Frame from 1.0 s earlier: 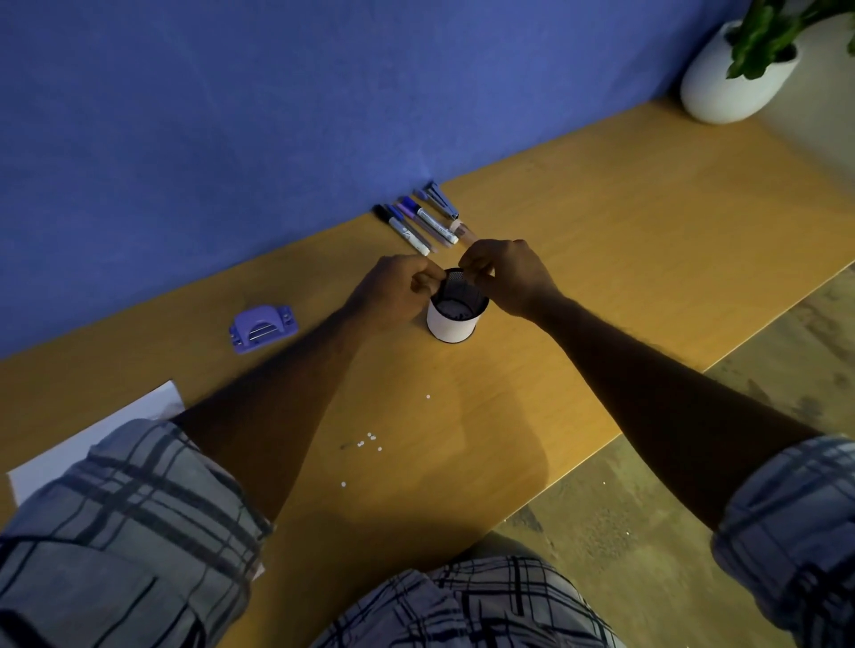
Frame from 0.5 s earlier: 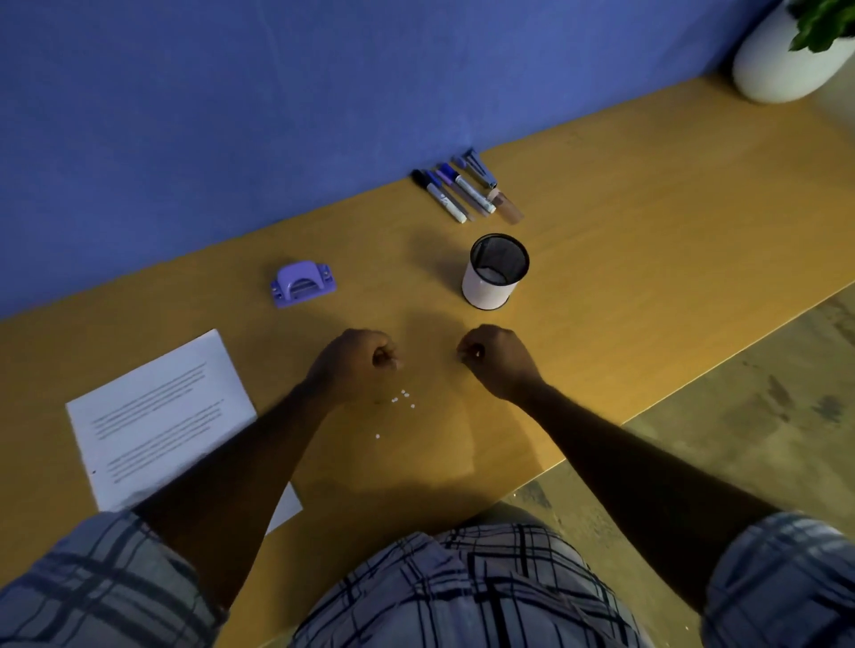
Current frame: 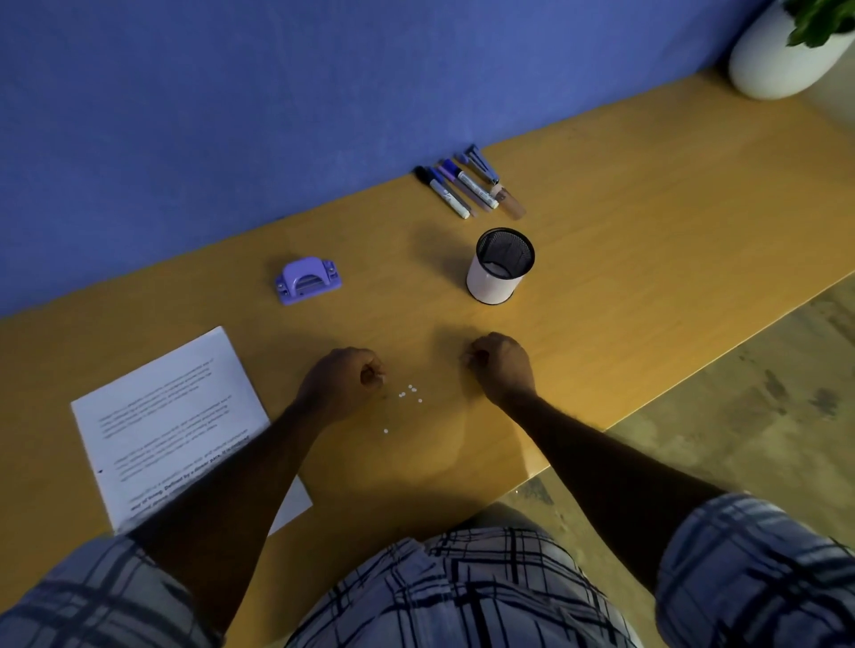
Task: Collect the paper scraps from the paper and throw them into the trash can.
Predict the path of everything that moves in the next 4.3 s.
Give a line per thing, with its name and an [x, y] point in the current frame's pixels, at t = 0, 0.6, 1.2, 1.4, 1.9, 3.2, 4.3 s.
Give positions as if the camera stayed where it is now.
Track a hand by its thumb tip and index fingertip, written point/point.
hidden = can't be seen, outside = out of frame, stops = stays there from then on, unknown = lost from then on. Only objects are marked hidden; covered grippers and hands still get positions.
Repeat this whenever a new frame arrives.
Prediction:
small white paper scrap: [466, 357] [522, 252] hidden hidden hidden hidden hidden
bunch of white paper scraps: [409, 390] [409, 390] [409, 390] [409, 390] [408, 388] [508, 243] hidden
left hand: [384, 378]/[381, 375] [390, 367]/[388, 364] [389, 384]/[386, 379] [396, 396]/[392, 393] [401, 392]/[400, 386] [501, 239]/[493, 241] [489, 255]/[489, 241]
right hand: [469, 354]/[469, 354] [523, 251]/[527, 261] [515, 257]/[511, 255] [453, 350]/[451, 349] [423, 389]/[414, 375] [525, 244]/[521, 251] [521, 246]/[521, 242]

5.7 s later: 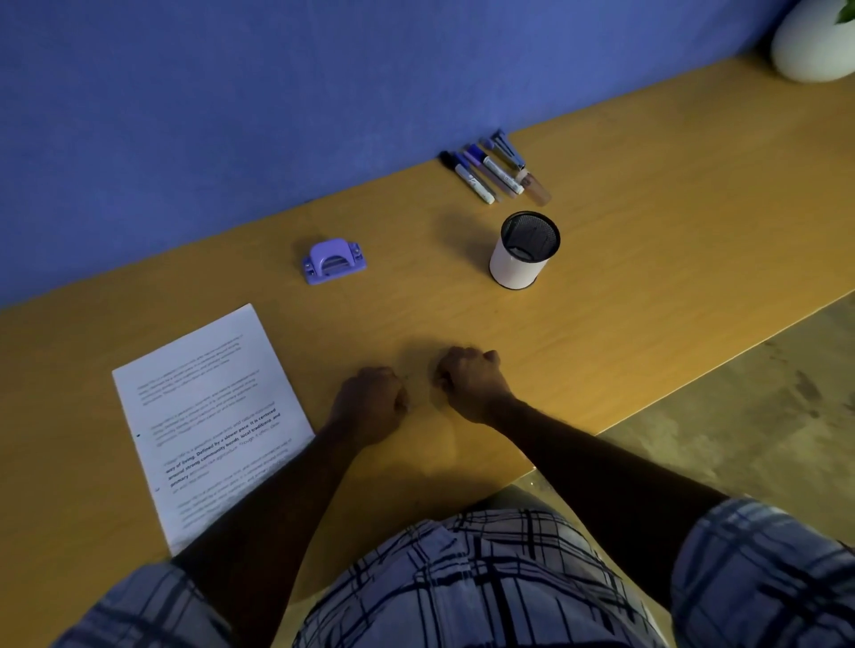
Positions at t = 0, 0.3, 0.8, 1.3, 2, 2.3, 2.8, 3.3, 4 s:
small white paper scrap: hidden [401, 355] [516, 232] hidden hidden hidden hidden hidden hidden
small white paper scrap: [441, 379] [441, 379] [441, 379] [441, 379] [441, 379] [441, 379] [439, 382] [488, 294] hidden
left hand: [410, 404]/[404, 399] [401, 354]/[392, 355] [513, 233]/[505, 235] [534, 228]/[534, 217] [460, 264]/[458, 263] [418, 306]/[420, 302] [398, 338]/[400, 330] [412, 336]/[412, 330] [401, 299]/[402, 292]
right hand: [440, 379]/[439, 375] [484, 345]/[481, 346] [528, 248]/[539, 259] [555, 248]/[554, 239] [466, 365]/[465, 358] [438, 384]/[442, 371] [439, 380]/[443, 381] [491, 292]/[495, 305] [510, 230]/[510, 213]

